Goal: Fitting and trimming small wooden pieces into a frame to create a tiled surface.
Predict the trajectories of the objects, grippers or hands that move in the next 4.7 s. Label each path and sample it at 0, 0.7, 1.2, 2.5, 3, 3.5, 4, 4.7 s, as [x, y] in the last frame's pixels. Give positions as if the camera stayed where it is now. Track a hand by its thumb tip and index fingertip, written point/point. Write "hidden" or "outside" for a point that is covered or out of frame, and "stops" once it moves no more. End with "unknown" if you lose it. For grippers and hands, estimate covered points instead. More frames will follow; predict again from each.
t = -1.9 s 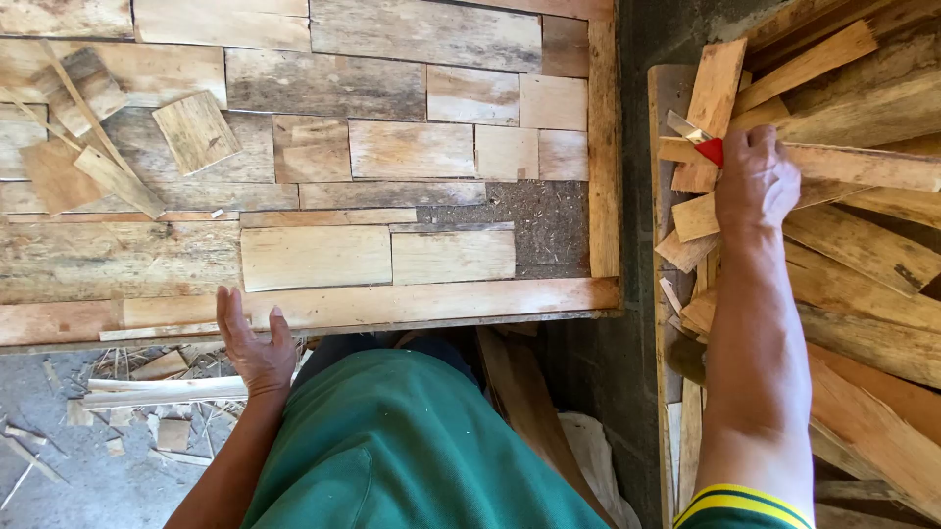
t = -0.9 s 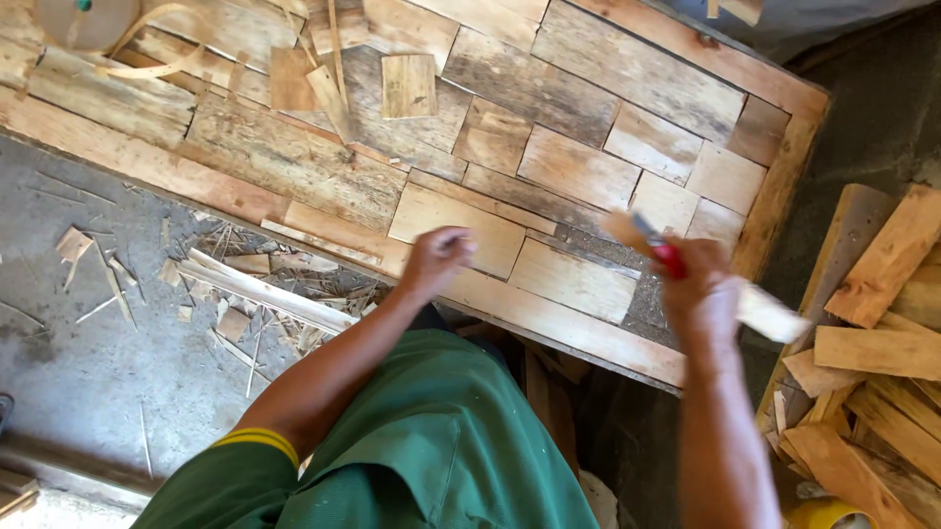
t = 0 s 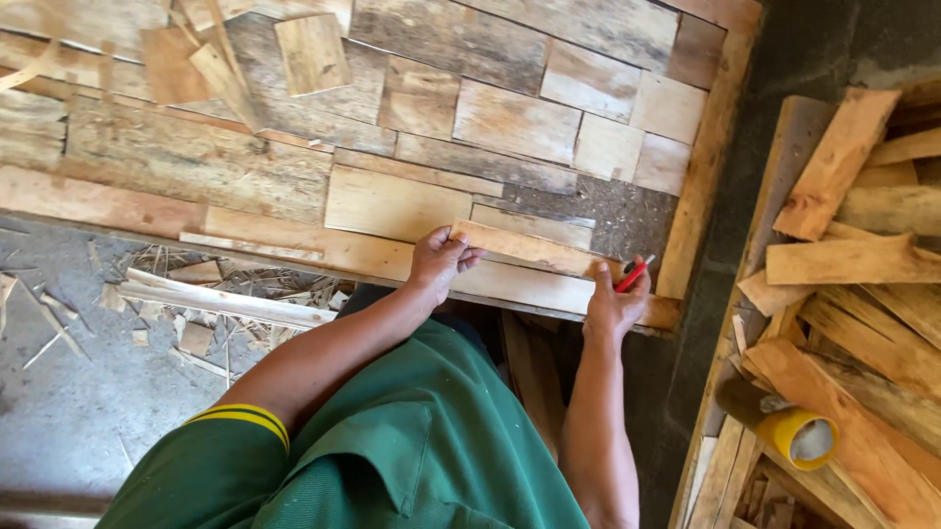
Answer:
red utility knife: [632, 275] [637, 297] [645, 299] [637, 262] [632, 250] [627, 247] [636, 253] [650, 250]
long thin wood strip: [535, 250] [550, 247] [563, 252] [588, 226] [586, 215] [580, 214] stops
left hand: [464, 234]/[466, 238] [474, 224]/[475, 227] [474, 228]/[473, 222] [507, 239]/[505, 227] [517, 261]/[515, 225] [515, 259]/[512, 220] [511, 258]/[512, 218] [503, 256]/[512, 217]
right hand: [600, 262]/[632, 256] [619, 276]/[627, 281] [627, 274]/[640, 276] [618, 241]/[625, 248] [612, 231]/[620, 235] [609, 232]/[613, 234] [620, 235]/[624, 237] [632, 233]/[642, 236]

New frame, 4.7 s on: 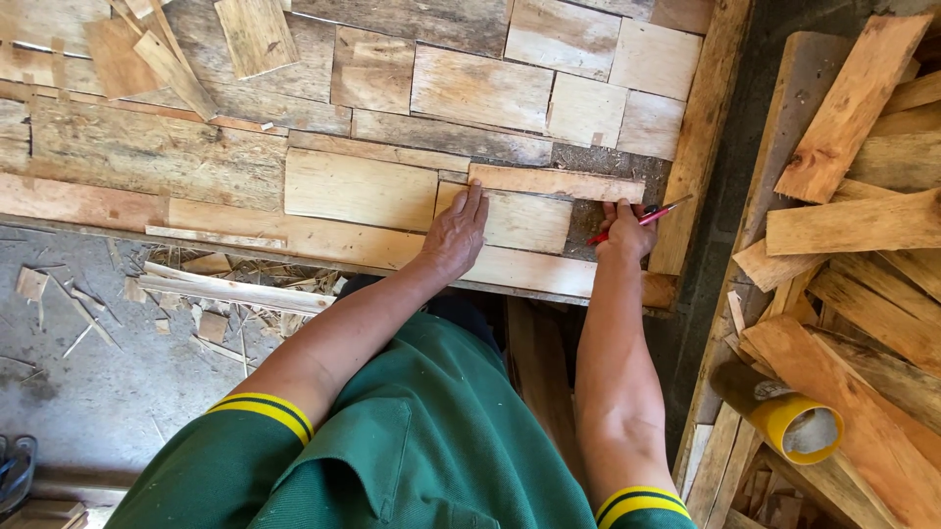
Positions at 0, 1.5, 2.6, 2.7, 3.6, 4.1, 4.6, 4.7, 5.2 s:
red utility knife: [645, 219] [642, 219] [597, 198] [597, 197] [600, 248] [587, 286] [589, 262] [589, 258] [582, 249]
left hand: [474, 236]/[481, 193] [481, 244]/[482, 194] [521, 238]/[535, 194] [532, 245]/[548, 197] [544, 250]/[546, 206] [542, 259]/[544, 210] [538, 259]/[544, 202] [537, 257]/[544, 198] [531, 256]/[537, 204]
right hand: [624, 202]/[636, 204] [620, 203]/[632, 207] [587, 206]/[594, 202] [587, 208]/[595, 200] [586, 247]/[598, 244] [575, 286]/[588, 279] [573, 276]/[602, 260] [573, 277]/[604, 258] [573, 265]/[595, 238]

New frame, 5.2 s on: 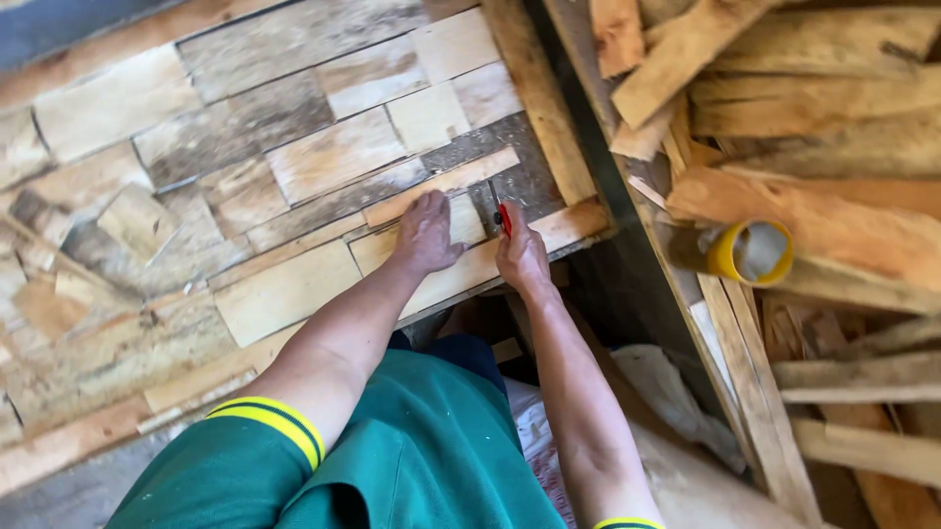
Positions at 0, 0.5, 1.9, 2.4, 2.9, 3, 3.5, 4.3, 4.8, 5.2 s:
red utility knife: [503, 216] [469, 209] [463, 200] [465, 203] [463, 202] [463, 204] [465, 207] [476, 222] [464, 197] [463, 198]
left hand: [463, 248]/[441, 204] [467, 250]/[442, 204] [448, 241]/[440, 195] stops
right hand: [503, 234]/[508, 201] [480, 230]/[473, 198] [474, 221]/[467, 192] [478, 219]/[469, 195] [476, 217]/[466, 193] [476, 216]/[465, 193] [483, 221]/[471, 197] [492, 238]/[480, 214] [478, 215]/[466, 186] [476, 211]/[467, 188]

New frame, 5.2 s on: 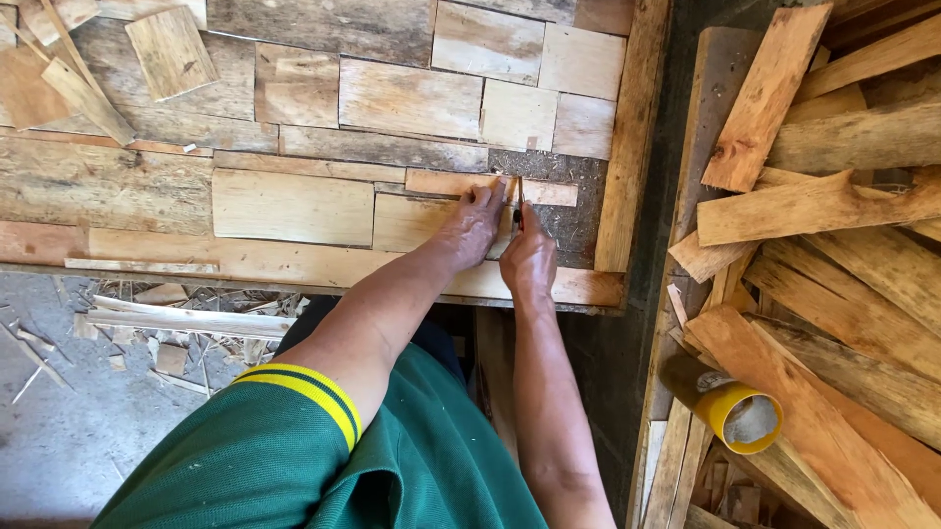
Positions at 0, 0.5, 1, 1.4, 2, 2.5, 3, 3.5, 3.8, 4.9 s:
red utility knife: [519, 212] [517, 216] [515, 231] [520, 241] [514, 217] [514, 219] [513, 234] [520, 212] [517, 207] [572, 189]
right hand: [524, 231]/[527, 203] [524, 238]/[523, 211] [521, 249]/[522, 221] [528, 266]/[530, 236] [518, 242]/[522, 213] [524, 243]/[525, 217] [517, 258]/[519, 227] [526, 234]/[532, 205] [520, 229]/[527, 198] [567, 204]/[581, 191]

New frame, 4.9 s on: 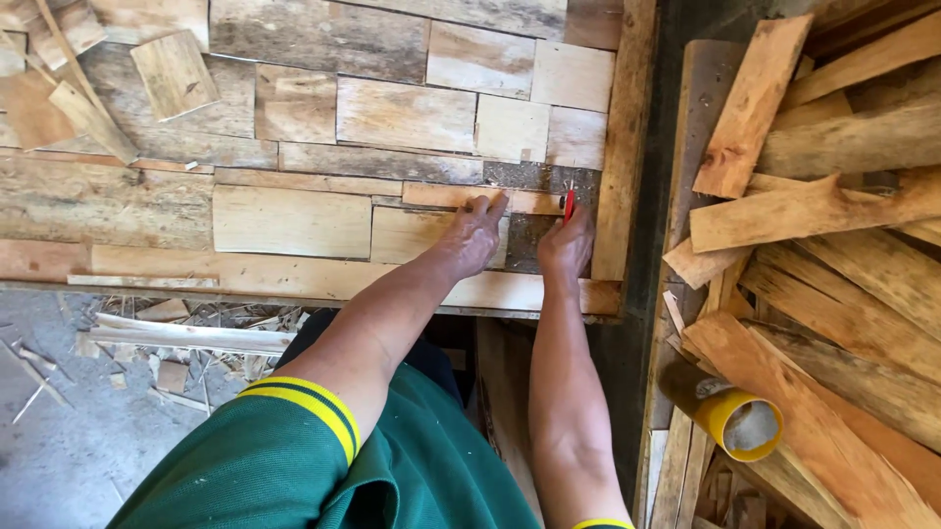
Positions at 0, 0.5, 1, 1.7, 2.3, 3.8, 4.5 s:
red utility knife: [568, 204] [556, 181] [607, 237] [506, 256] [546, 203] [544, 211] [550, 187]
long thin wood strip: [482, 198] [456, 198] [456, 197] [463, 208] [463, 208] [464, 216] [478, 185]
short wood offcut: hidden [533, 199] [555, 223] [456, 248] [211, 197] [193, 193] [193, 193]
left hand: [482, 243]/[483, 224] [484, 244]/[497, 215] [484, 248]/[482, 224] [439, 242]/[440, 234] [175, 200]/[174, 208] [412, 255]/[401, 225] [418, 262]/[411, 233]
right hand: [563, 219]/[576, 206] [559, 202]/[566, 184] [583, 237]/[597, 233] [483, 254]/[495, 244] [535, 219]/[545, 211] [521, 224]/[527, 221] [528, 193]/[533, 192]

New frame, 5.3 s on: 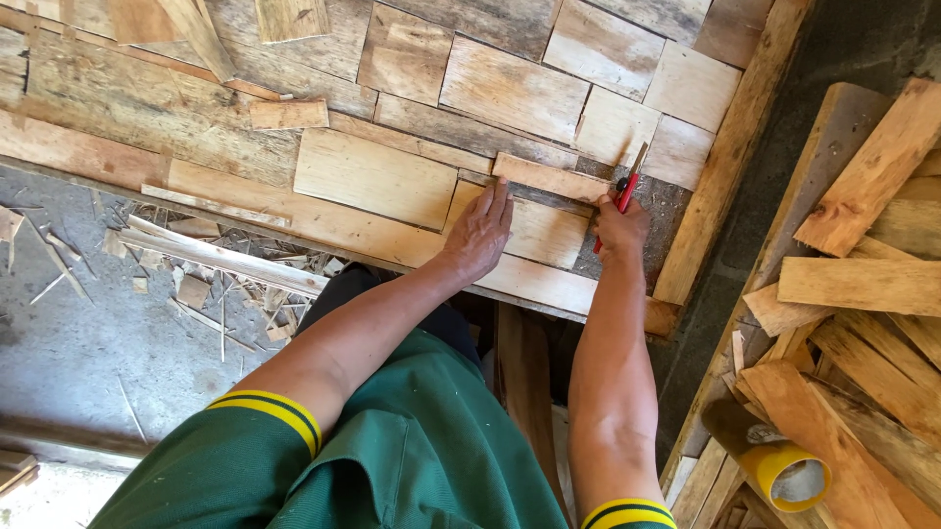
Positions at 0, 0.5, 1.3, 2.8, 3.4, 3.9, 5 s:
red utility knife: [626, 191] [622, 192] [619, 189] [534, 175] [525, 173] [546, 179] [678, 220]
long thin wood strip: [550, 178] [548, 178] [545, 178] [536, 173] [538, 174] [544, 179] [651, 215]
left hand: [508, 234]/[506, 195] [509, 232]/[504, 194] [507, 229]/[502, 191] [504, 225]/[504, 188] [496, 224]/[503, 185] [505, 219]/[496, 195] [624, 222]/[626, 222]
right hand: [600, 197]/[603, 197] [599, 196]/[602, 195] [597, 197]/[598, 196] [558, 182]/[545, 175] [551, 192]/[542, 177] [578, 192]/[564, 183] [671, 245]/[697, 211]

